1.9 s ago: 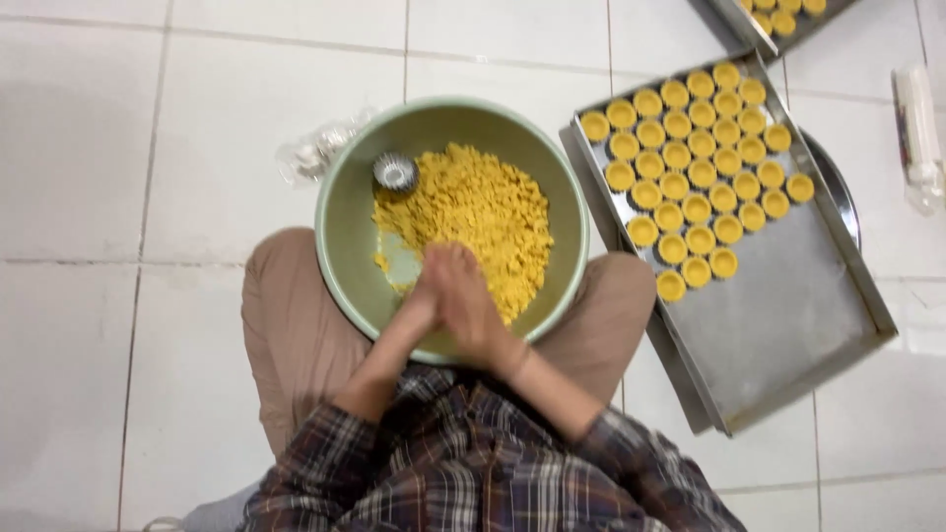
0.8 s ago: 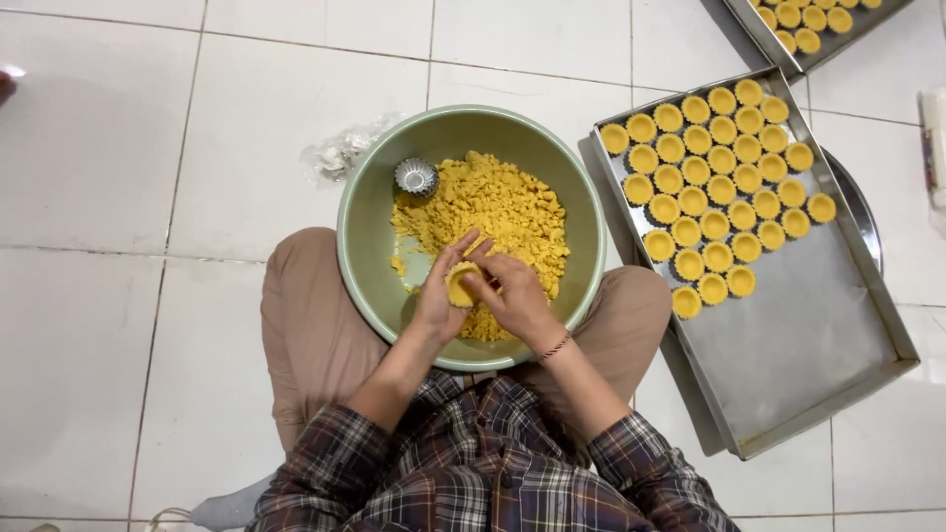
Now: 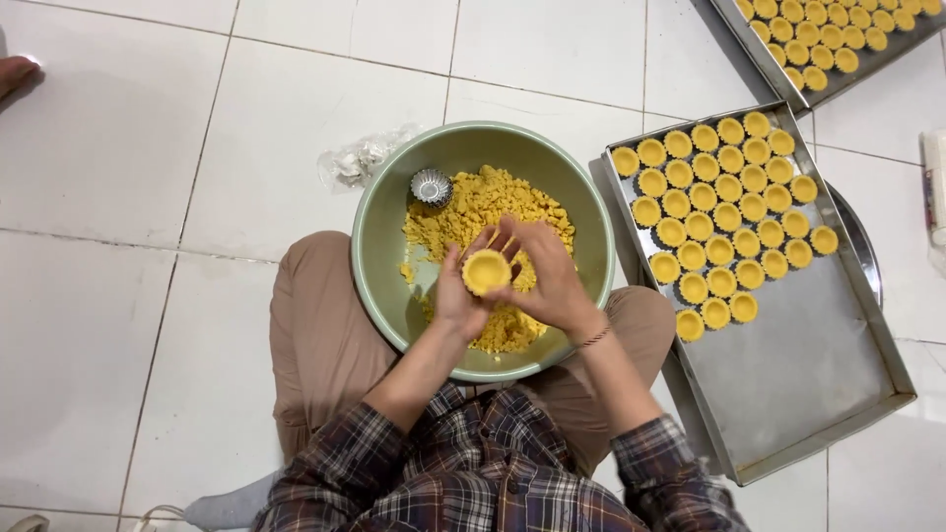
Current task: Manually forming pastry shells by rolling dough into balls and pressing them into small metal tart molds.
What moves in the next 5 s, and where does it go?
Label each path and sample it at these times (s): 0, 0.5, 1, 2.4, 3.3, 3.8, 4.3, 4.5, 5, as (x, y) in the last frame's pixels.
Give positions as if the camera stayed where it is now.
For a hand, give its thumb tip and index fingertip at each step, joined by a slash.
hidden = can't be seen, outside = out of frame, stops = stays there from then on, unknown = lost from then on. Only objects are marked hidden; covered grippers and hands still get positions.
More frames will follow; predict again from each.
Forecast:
fluted tart mold lined with yellow dough: (486, 273) (481, 272) (493, 269) hidden (496, 265) (505, 275) stops
left hand: (446, 243)/(487, 229) (456, 242)/(484, 222) (441, 241)/(491, 221) (461, 234)/(490, 220) (466, 233)/(505, 226) (511, 282)/(511, 218) stops
right hand: (475, 294)/(480, 230) (499, 258)/(493, 201) (478, 300)/(500, 238) (497, 236)/(484, 194) (508, 231)/(496, 192) (508, 266)/(505, 247) (504, 269)/(506, 254) (503, 274)/(506, 262) (504, 272)/(509, 262)

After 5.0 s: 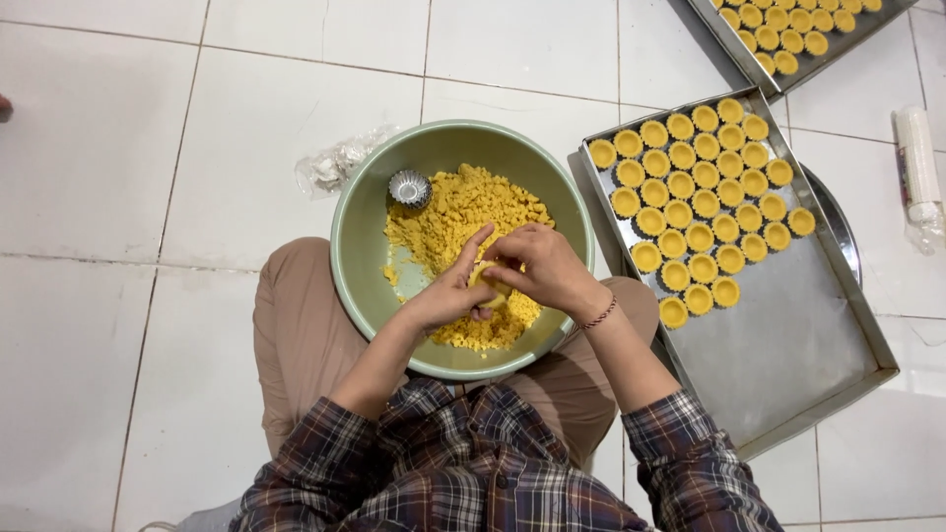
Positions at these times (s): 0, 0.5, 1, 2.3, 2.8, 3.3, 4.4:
fluted tart mold lined with yellow dough: (491, 282) (489, 278) (485, 288) (475, 248) (485, 266) (454, 244) (479, 258)
left hand: (489, 291)/(490, 226) (487, 290)/(490, 230) (497, 281)/(495, 233) (458, 228)/(489, 217) (437, 236)/(487, 230) (441, 245)/(483, 240) (440, 218)/(485, 204)
right hand: (487, 277)/(491, 266) (492, 273)/(495, 260) (492, 277)/(498, 268) (482, 242)/(461, 209) (478, 298)/(477, 224) (444, 264)/(438, 235) (488, 253)/(469, 189)

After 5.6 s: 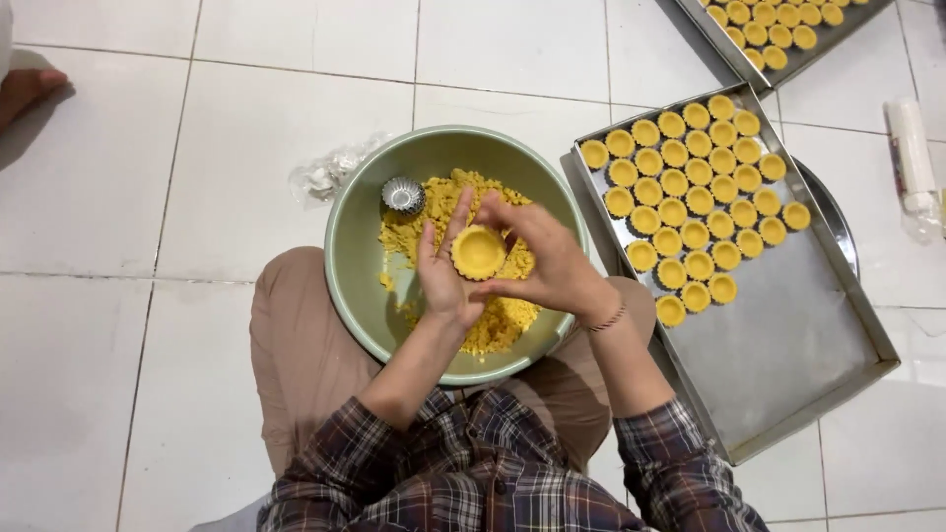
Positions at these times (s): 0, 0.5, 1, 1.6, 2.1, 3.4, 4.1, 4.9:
fluted tart mold lined with yellow dough: (477, 251) (478, 249) (476, 251) (474, 252) (485, 253) (473, 254) (669, 246) (719, 272)
left hand: (429, 223)/(471, 191) (443, 220)/(470, 195) (452, 229)/(485, 209) (429, 215)/(472, 190) (453, 229)/(491, 211) (414, 221)/(475, 211) (410, 228)/(441, 230) (385, 226)/(381, 206)
right hand: (478, 280)/(487, 194) (493, 243)/(487, 173) (492, 238)/(479, 202) (469, 274)/(475, 181) (498, 248)/(482, 179) (485, 270)/(473, 203) (667, 251)/(677, 247) (565, 229)/(552, 221)

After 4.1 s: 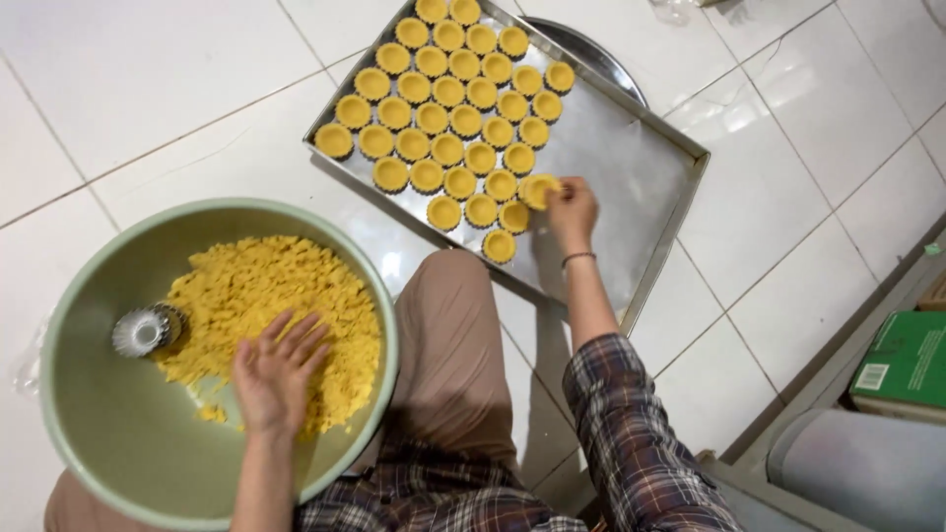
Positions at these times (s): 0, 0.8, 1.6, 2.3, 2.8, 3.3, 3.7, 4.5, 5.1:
fluted tart mold lined with yellow dough: (540, 192) (575, 225) stops
fluted metal tart mold: (140, 332) (140, 332) (140, 332) (140, 332) (140, 332) (140, 332) (140, 332) (207, 314) (235, 306)
left hand: (245, 333)/(294, 305) (223, 339)/(204, 323) (216, 383)/(183, 352) (185, 377)/(152, 349) (192, 372)/(159, 344) (191, 372)/(157, 343) (185, 371)/(149, 343) (256, 308)/(236, 264) (238, 293)/(241, 262)
right hand: (546, 191)/(554, 182) (415, 243)/(403, 236) (355, 359)/(339, 324) (410, 385)/(419, 375) (338, 436)/(342, 409) (353, 427)/(367, 423) (336, 440)/(366, 429) (334, 292)/(350, 301) (345, 292)/(346, 281)

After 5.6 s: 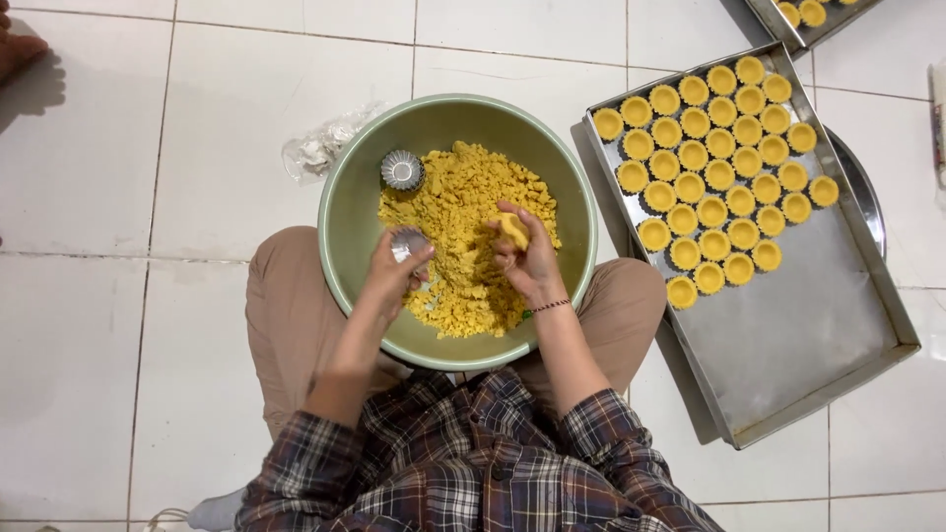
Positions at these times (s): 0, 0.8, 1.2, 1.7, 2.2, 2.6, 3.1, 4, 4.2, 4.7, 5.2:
fluted metal tart mold: (409, 245) (449, 263) (453, 269) (458, 272) (468, 277) (471, 281) (475, 276) (476, 279) (473, 275) (470, 278) (468, 283)
lump of yellow dough: (511, 229) (476, 249) (459, 265) (463, 264) (473, 271) (473, 277) (476, 274) (479, 282) (477, 279) (472, 278) (469, 285)
left hand: (433, 243)/(416, 229) (428, 241)/(453, 240) (438, 246)/(461, 244) (450, 267)/(459, 242) (459, 283)/(466, 249) (463, 294)/(469, 260) (470, 288)/(479, 253) (466, 291)/(470, 255) (465, 294)/(467, 259) (464, 293)/(469, 248) (469, 297)/(465, 245)
right hand: (520, 208)/(504, 205) (466, 268)/(478, 227) (449, 280)/(459, 245) (467, 269)/(463, 243) (474, 282)/(466, 258) (480, 287)/(475, 262) (488, 284)/(485, 269) (491, 283)/(479, 265) (490, 285)/(481, 268) (486, 287)/(476, 270) (488, 291)/(480, 280)

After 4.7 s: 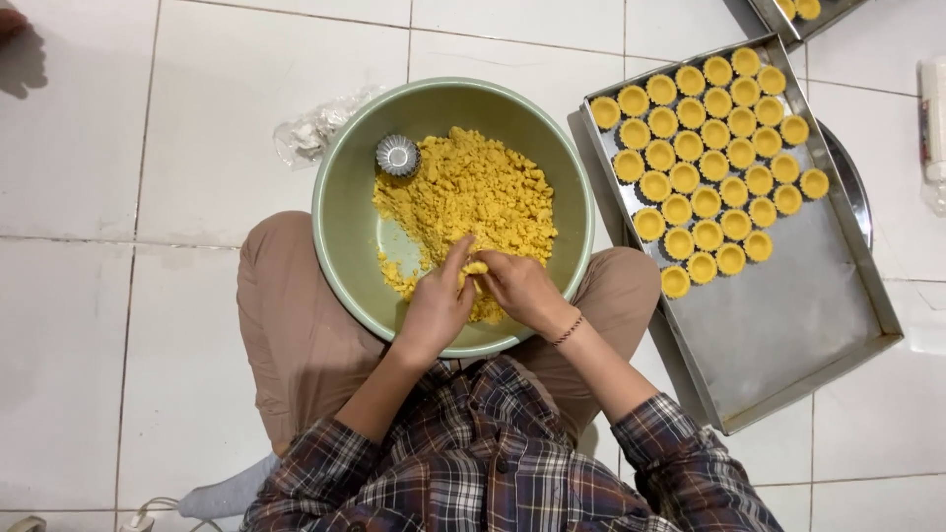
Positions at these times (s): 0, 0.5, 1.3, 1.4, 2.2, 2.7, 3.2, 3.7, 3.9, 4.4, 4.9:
right hand: (486, 277)/(476, 260) (488, 282)/(479, 270) (478, 272)/(479, 258) (475, 274)/(481, 259) (474, 268)/(479, 267) (476, 270)/(483, 275) (480, 265)/(485, 270) stops

